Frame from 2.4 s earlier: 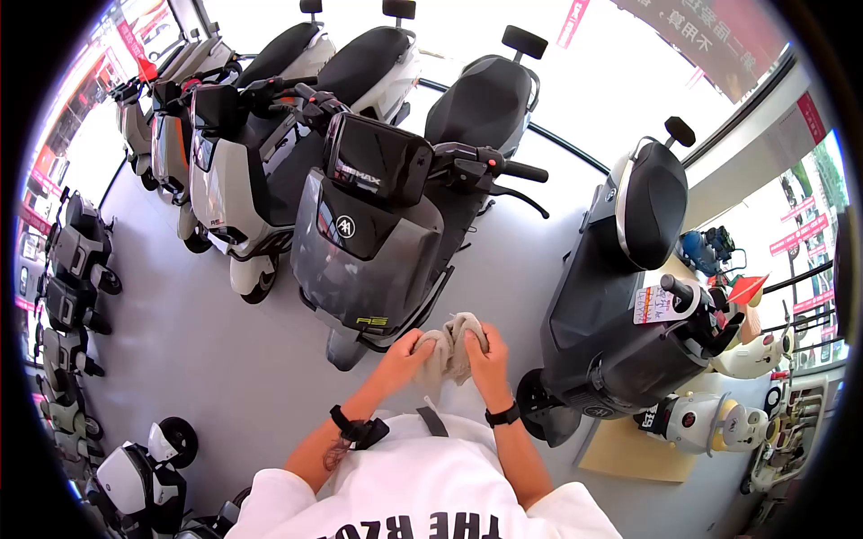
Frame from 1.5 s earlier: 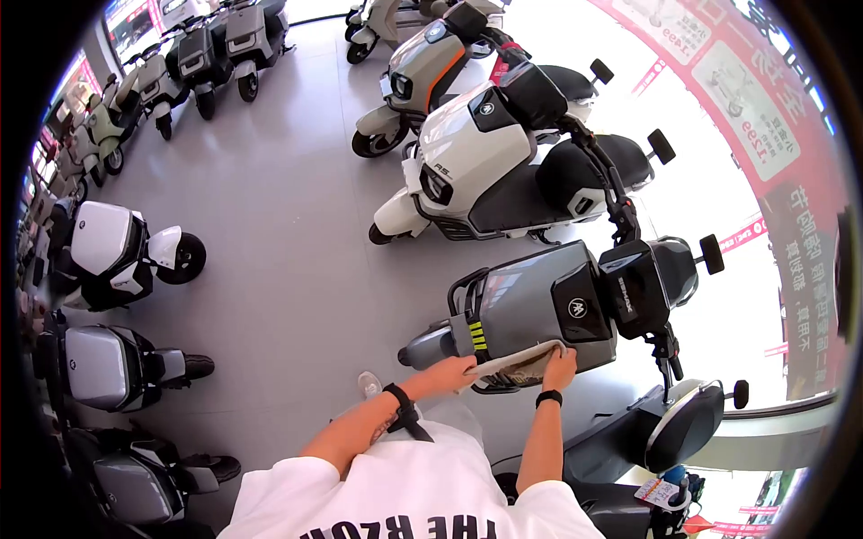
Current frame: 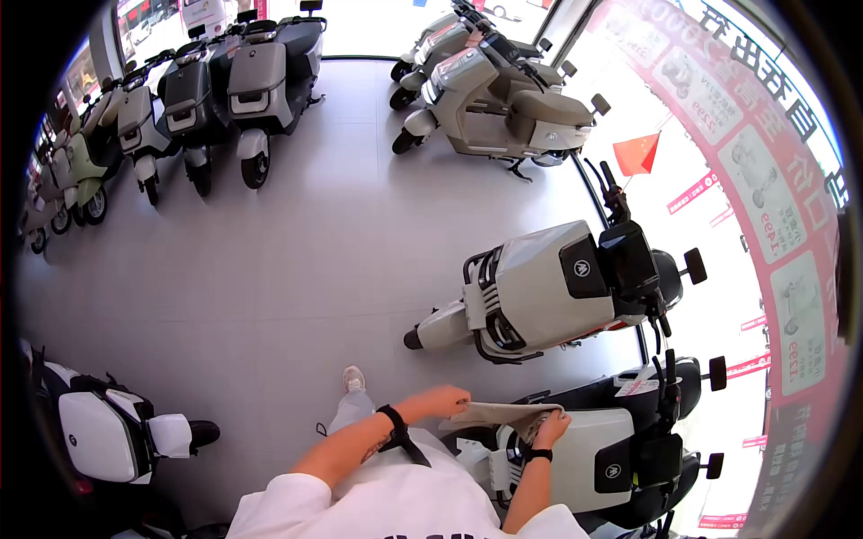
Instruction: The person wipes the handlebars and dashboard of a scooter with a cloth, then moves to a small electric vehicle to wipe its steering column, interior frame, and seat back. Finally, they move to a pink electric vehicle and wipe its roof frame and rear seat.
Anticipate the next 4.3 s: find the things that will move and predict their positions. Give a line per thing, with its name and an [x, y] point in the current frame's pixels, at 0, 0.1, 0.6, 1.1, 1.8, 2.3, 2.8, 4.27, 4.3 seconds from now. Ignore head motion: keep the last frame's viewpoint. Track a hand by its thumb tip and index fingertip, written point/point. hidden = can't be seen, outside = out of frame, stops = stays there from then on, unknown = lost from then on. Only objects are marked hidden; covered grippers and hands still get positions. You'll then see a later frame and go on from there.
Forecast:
beige cleaning cloth: [502, 416] [501, 377] [494, 271] [526, 206] [577, 202] [612, 205] [617, 176] [611, 183] [611, 183]
left hand: [463, 406]/[465, 403] [460, 361]/[462, 359] [464, 249]/[464, 251] [505, 186]/[503, 190] [582, 185]/[583, 190] [615, 204]/[612, 207] [626, 203]/[620, 206] [617, 188]/[612, 192] [617, 189]/[612, 192]
right hand: [559, 403]/[558, 406] [553, 372]/[552, 374] [539, 280]/[537, 286] [548, 223]/[552, 225] [581, 222]/[583, 227] [612, 197]/[608, 201] [616, 149]/[609, 149] [601, 176]/[599, 177] [601, 176]/[599, 176]

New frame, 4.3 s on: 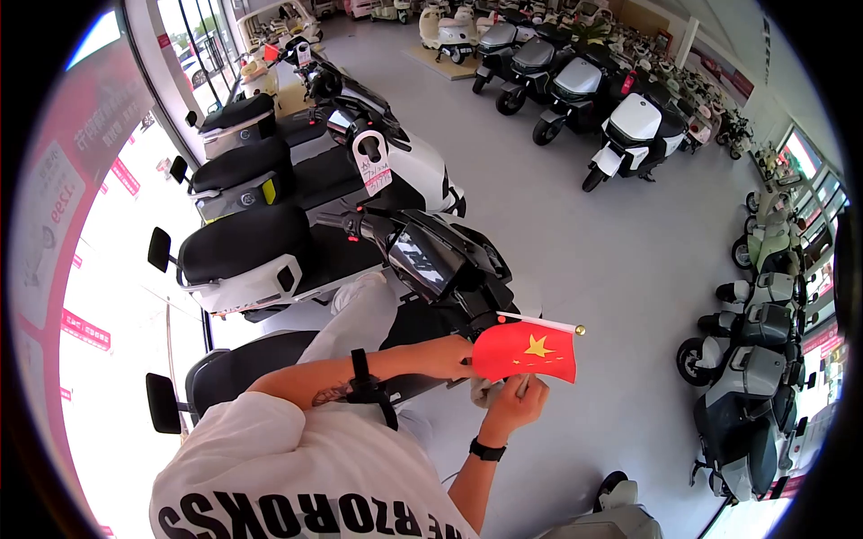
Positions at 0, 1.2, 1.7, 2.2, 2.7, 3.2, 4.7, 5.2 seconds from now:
beige cleaning cloth: [484, 392] [271, 134] [283, 8] [245, 50] [316, 279] [390, 248] [377, 243] [383, 243]
left hand: [480, 370]/[485, 365] [252, 122]/[253, 116] outside [191, 25]/[207, 26] [315, 233]/[324, 236] [373, 236]/[379, 216] [344, 228]/[350, 208] [355, 229]/[356, 211]
right hand: [521, 374]/[524, 372] [296, 161]/[292, 140] outside outside [368, 275]/[379, 277] [416, 250]/[430, 239] [399, 265]/[425, 245] [401, 265]/[422, 241]

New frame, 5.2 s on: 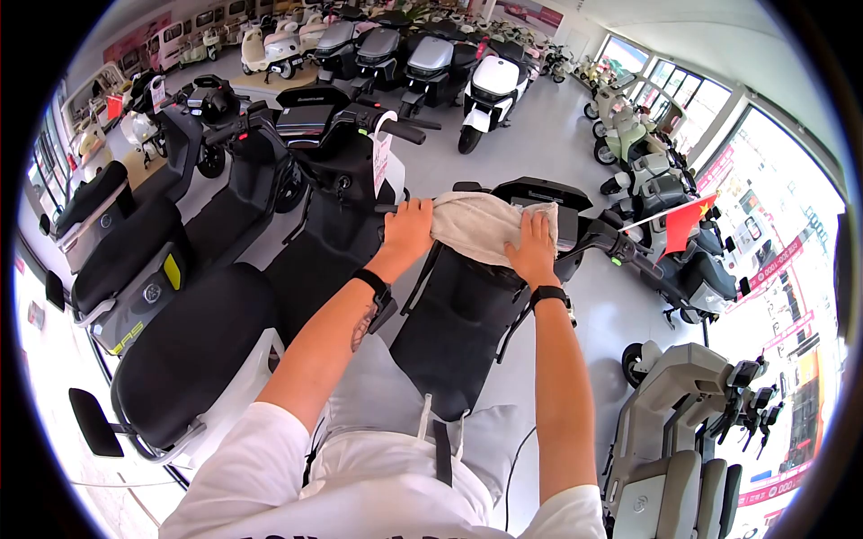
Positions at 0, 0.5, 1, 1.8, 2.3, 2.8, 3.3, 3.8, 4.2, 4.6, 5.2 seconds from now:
beige cleaning cloth: [481, 226] [487, 205] [490, 207] [474, 209] [467, 237] [408, 262] [367, 298] [388, 281] [436, 270] [432, 277] [419, 294]
left hand: [426, 228]/[426, 205] [432, 197]/[435, 179] [430, 201]/[433, 183] [432, 208]/[435, 183] [437, 259]/[426, 226] [391, 283]/[383, 279] [365, 327]/[361, 322] [369, 261]/[374, 251] [426, 249]/[425, 243] [415, 255]/[414, 245] [432, 255]/[423, 237]
right hand: [507, 241]/[526, 207] [507, 225]/[529, 194] [523, 221]/[537, 195] [504, 229]/[511, 206] [499, 234]/[503, 218] [424, 264]/[423, 246] [377, 283]/[377, 269] [405, 299]/[408, 283] [456, 274]/[464, 260] [449, 284]/[468, 270] [437, 287]/[459, 261]

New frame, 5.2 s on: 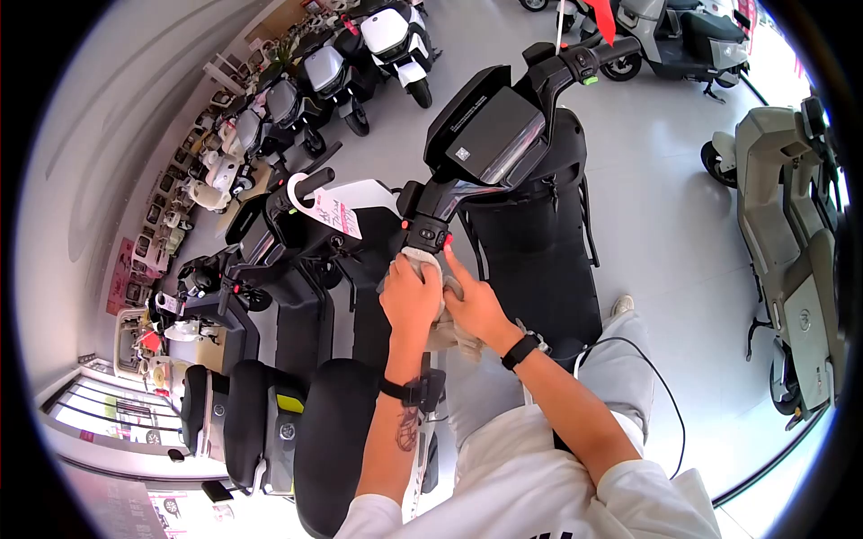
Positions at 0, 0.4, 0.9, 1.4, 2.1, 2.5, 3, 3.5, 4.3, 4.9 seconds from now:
beige cleaning cloth: [438, 307] [449, 285] [453, 285] [453, 285] [459, 313] [465, 305] [474, 307] [485, 292] [443, 325] [519, 284]
left hand: [420, 264]/[402, 253] [429, 264]/[405, 251] [442, 263]/[417, 258] [439, 257]/[414, 247] [450, 239]/[411, 250] [449, 239]/[409, 251] [441, 283]/[409, 273] [433, 257]/[402, 240] [418, 323]/[415, 315] [520, 319]/[513, 302]
right hand: [449, 287]/[448, 247] [457, 251]/[455, 239] [458, 234]/[450, 245] [454, 240]/[449, 251] [451, 280]/[454, 287] [463, 264]/[465, 273] [478, 282]/[474, 272] [485, 256]/[483, 251] [449, 285]/[450, 279] [541, 224]/[541, 221]

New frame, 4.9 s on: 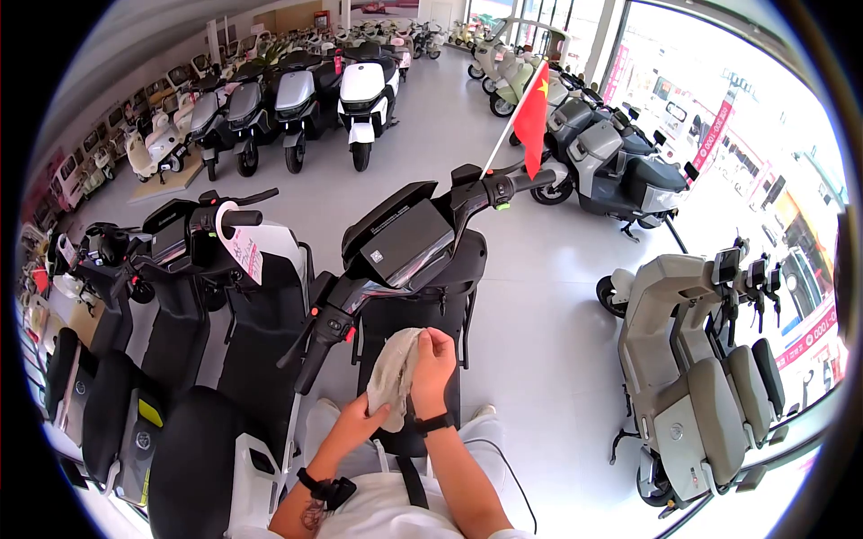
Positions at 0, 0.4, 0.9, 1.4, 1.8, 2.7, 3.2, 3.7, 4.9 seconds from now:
beige cleaning cloth: [392, 375] [323, 386] [329, 401] [338, 409] [348, 385] [348, 379] [348, 385] [353, 390] [349, 375]
left hand: [387, 404]/[383, 388] [291, 370]/[282, 361] [283, 375]/[283, 363] [288, 396]/[283, 387] [286, 340]/[274, 333] [323, 337]/[305, 337] [322, 345]/[302, 338] [329, 343]/[306, 338] [337, 335]/[311, 322]
right hand: [425, 331]/[425, 327] [362, 382]/[363, 356] [357, 399]/[358, 398] [380, 400]/[378, 400] [402, 382]/[399, 383] [390, 381]/[389, 389] [377, 373]/[376, 380] [387, 388]/[385, 397] [382, 373]/[379, 380]

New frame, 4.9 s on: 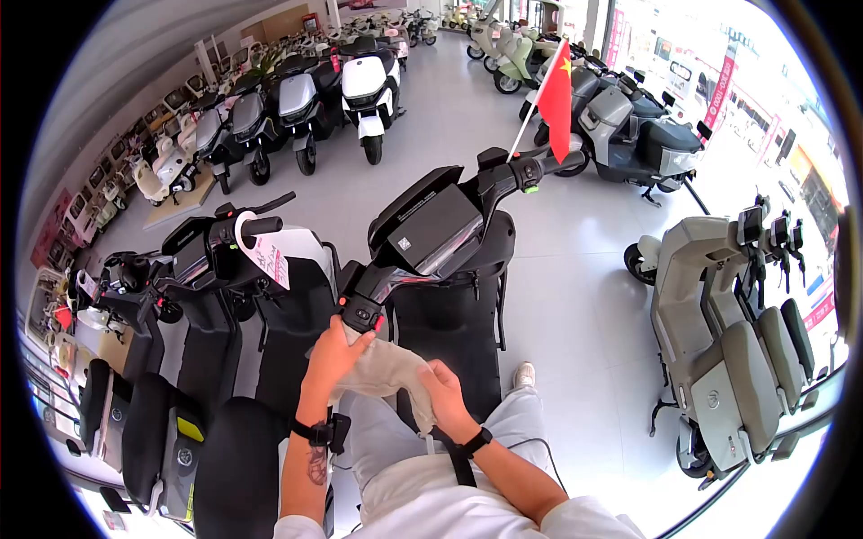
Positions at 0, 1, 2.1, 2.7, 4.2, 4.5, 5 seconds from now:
beige cleaning cloth: [388, 371] [393, 392] [378, 398] [401, 386] [362, 354] [368, 336] [383, 338]
left hand: [372, 331]/[344, 321] [356, 382]/[337, 377] [319, 390]/[324, 379] [349, 368]/[336, 352] [349, 386]/[338, 379] [372, 390]/[357, 379] [393, 393]/[377, 384]
right hand: [422, 364]/[420, 372] [424, 372]/[418, 378] [416, 383]/[409, 379] [448, 379]/[438, 376] [354, 351]/[345, 338] [365, 322]/[356, 293] [388, 293]/[360, 275]

